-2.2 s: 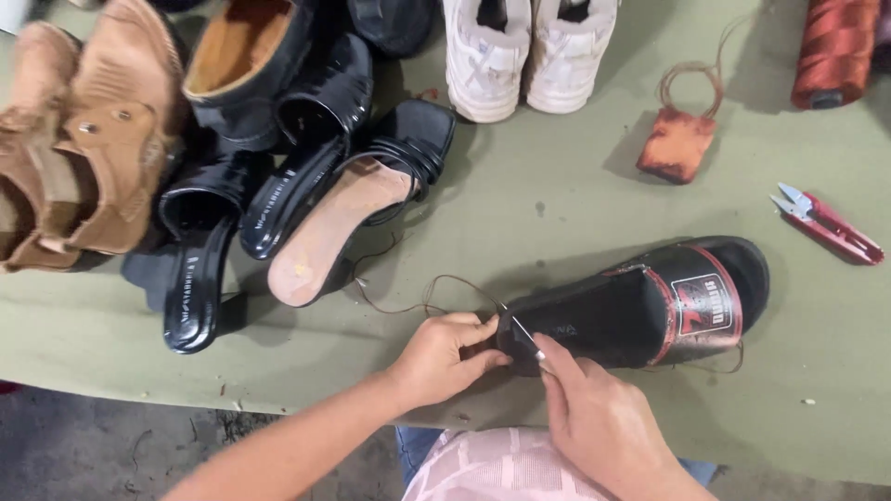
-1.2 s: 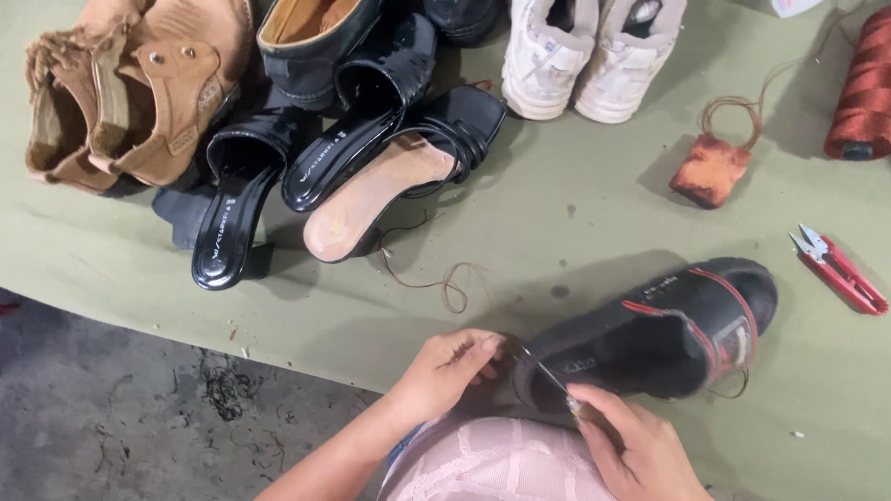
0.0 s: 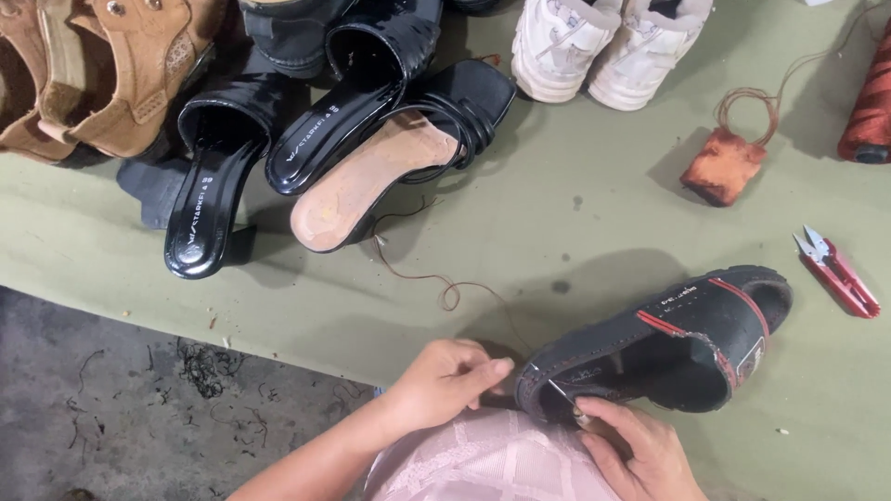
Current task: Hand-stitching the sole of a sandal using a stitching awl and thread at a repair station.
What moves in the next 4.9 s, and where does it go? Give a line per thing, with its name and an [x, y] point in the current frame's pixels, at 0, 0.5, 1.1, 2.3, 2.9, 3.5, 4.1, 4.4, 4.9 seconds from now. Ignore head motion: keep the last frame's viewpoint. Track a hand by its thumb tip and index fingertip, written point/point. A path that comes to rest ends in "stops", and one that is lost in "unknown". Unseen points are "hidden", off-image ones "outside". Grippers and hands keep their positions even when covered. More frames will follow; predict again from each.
black slide sandal with red trim: [654, 347] [650, 343] [648, 343] [649, 343] [640, 356] [599, 380] [611, 391] [615, 393] [568, 368]
wooden-handled stitching awl: [581, 416] [580, 412] [579, 413] [578, 414] [640, 449] [605, 481] [616, 482] [619, 485] [554, 450]
length of brown stitching thread: [450, 294] [445, 292] [446, 287] [445, 285] [444, 296] [442, 317] stops
left hand: [508, 361]/[490, 394] [518, 348]/[518, 349] [499, 335]/[483, 356] [519, 328]/[521, 332] [565, 490]/[574, 349] outside/[591, 477] outside/[578, 492] [574, 489]/[565, 485] [487, 493]/[497, 392]
right hand: [587, 438]/[584, 404] [588, 436]/[582, 401] [587, 437]/[581, 401] [590, 437]/[582, 402] [612, 459]/[624, 421] [600, 490]/[590, 472] [599, 490]/[587, 469] [598, 495]/[589, 471] [543, 474]/[544, 440]

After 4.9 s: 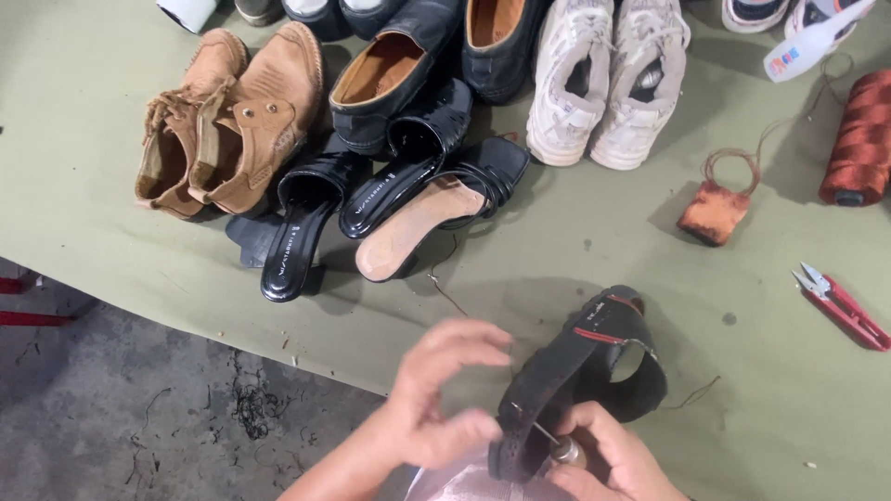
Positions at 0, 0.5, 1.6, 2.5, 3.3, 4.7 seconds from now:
wooden-handled stitching awl: [568, 451] [574, 455] [570, 461] [572, 469] [569, 470] [578, 474]
length of brown stitching thread: [448, 296] [448, 296] [448, 296] [455, 320] [450, 319] [459, 321]
left hand: [496, 420]/[506, 361] [514, 468]/[528, 405] [517, 480]/[520, 417] [498, 424]/[503, 413] [496, 411]/[472, 409] outside/[562, 437]
right hand: [558, 471]/[559, 443] [554, 471]/[547, 442] [561, 473]/[546, 458] [565, 474]/[548, 476] [567, 481]/[545, 477] [576, 482]/[556, 481]

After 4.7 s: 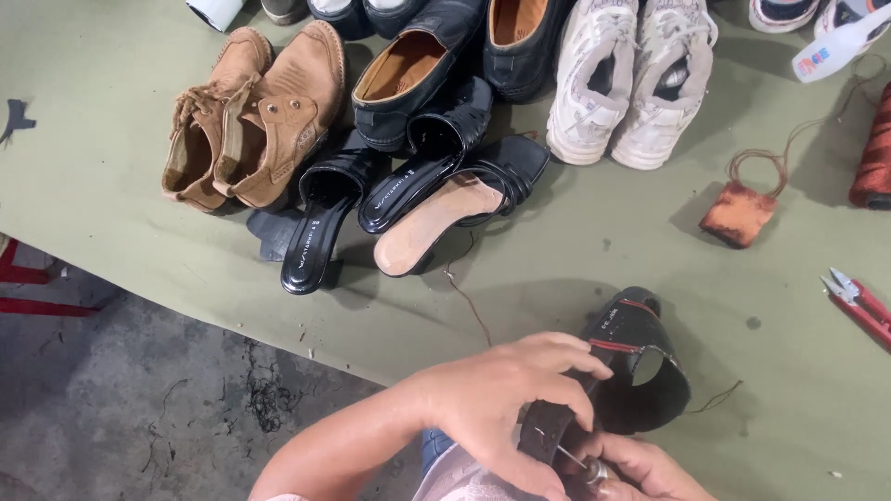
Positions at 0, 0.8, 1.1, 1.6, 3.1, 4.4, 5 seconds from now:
black slide sandal with red trim: [604, 383] [590, 381] [587, 382] [589, 379] [590, 340] [675, 377] [682, 386]
wooden-handled stitching awl: [596, 472] [592, 487] [593, 491] [602, 495] [622, 428] [664, 427] [747, 329]
length of brown stitching thread: [475, 312] [475, 312] [485, 318] [488, 318] [458, 302] stops
left hand: [553, 496]/[582, 432] [543, 491]/[549, 434] [541, 489]/[547, 434] [546, 491]/[549, 437] [505, 382]/[489, 321] [574, 343]/[575, 310] [602, 385]/[571, 310]
right hand: [593, 480]/[572, 479] [597, 492]/outside [599, 495]/outside [605, 497]/outside [622, 458]/[612, 411] [678, 397]/[641, 403] [699, 326]/[703, 329]

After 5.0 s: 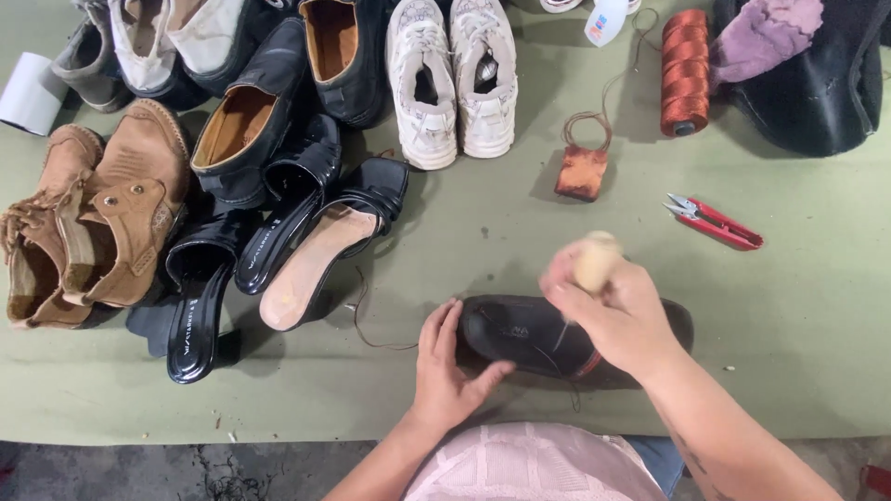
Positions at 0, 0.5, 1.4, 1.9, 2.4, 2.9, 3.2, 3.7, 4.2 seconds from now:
wooden-handled stitching awl: [589, 276] [493, 231] [491, 225] [487, 243] [518, 272] [534, 299] [543, 313] [526, 258] [523, 255]
left hand: [508, 365]/[461, 306] [523, 365]/[466, 295] [525, 367]/[470, 293] [523, 365]/[472, 294] [508, 358]/[477, 296] [487, 331]/[490, 319] [488, 329]/[485, 330] [489, 350]/[484, 336] [486, 348]/[482, 332]
right hand: [553, 286]/[558, 287] [465, 211]/[476, 219] [471, 196]/[477, 215] [466, 225]/[474, 241] [491, 266]/[494, 269] [520, 293]/[509, 289] [533, 311]/[529, 296] [516, 237]/[529, 242] [515, 222]/[529, 236]

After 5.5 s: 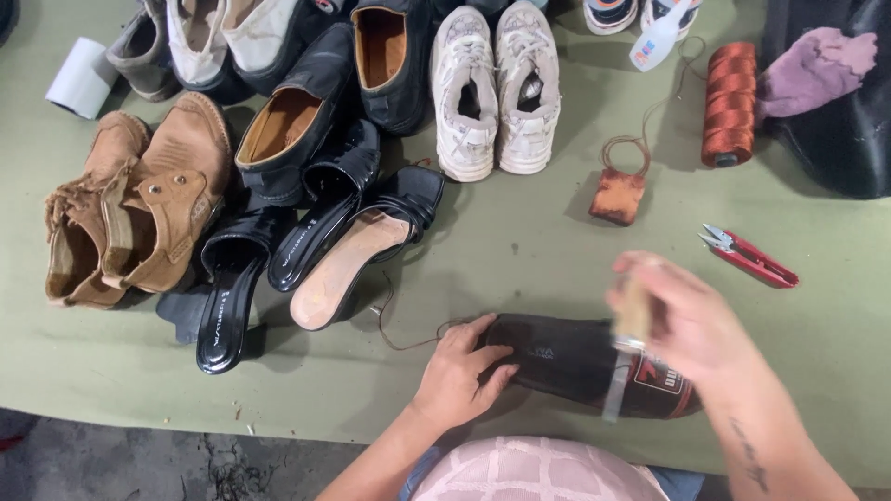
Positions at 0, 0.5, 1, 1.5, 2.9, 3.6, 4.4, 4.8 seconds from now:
black slide sandal with red trim: [592, 365] [606, 368] [600, 372] [597, 372] [616, 376] stops
wooden-handled stitching awl: [631, 327] [709, 229] [677, 267] stops
length of brown stitching thread: [401, 348] [409, 350] [409, 350] [404, 348] [422, 347] [458, 323] [463, 312] [463, 311]
left hand: [513, 369]/[510, 351] [513, 371]/[508, 353] [498, 357]/[494, 342] [496, 357]/[492, 340] [511, 359]/[512, 363] [454, 297]/[457, 306] [516, 360]/[518, 357] [504, 333]/[515, 344]
right hand: [639, 268]/[620, 271] [754, 224]/[760, 225] [600, 312]/[592, 298] [575, 327]/[584, 351] [556, 416]/[552, 413] [531, 398]/[544, 404] stops

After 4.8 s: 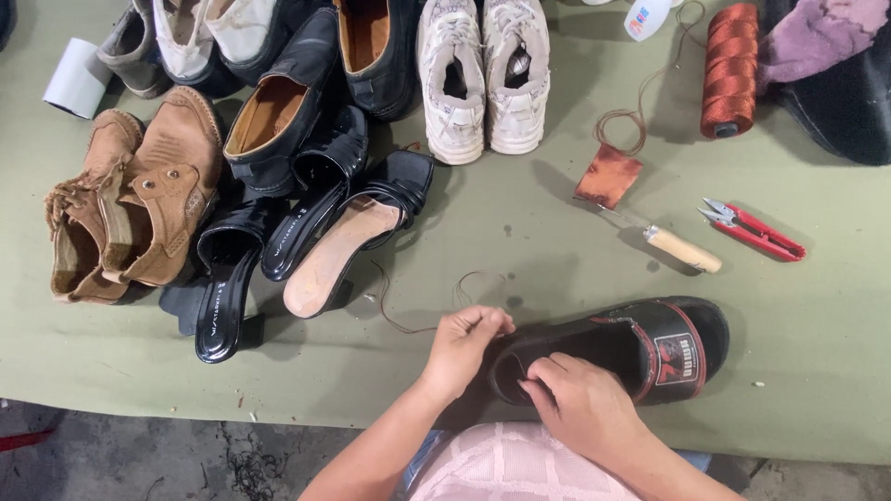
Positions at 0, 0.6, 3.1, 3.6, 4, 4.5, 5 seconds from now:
black slide sandal with red trim: [610, 352] [614, 350] hidden hidden [555, 249] [554, 260] [554, 260]
length of brown stitching thread: [459, 295] [431, 327] hidden hidden hidden [404, 328] [417, 307]
left hand: [500, 316]/[511, 326] [521, 299]/[528, 311] unknown
right hand: [530, 385]/[541, 388] [514, 401]/[528, 407] unknown

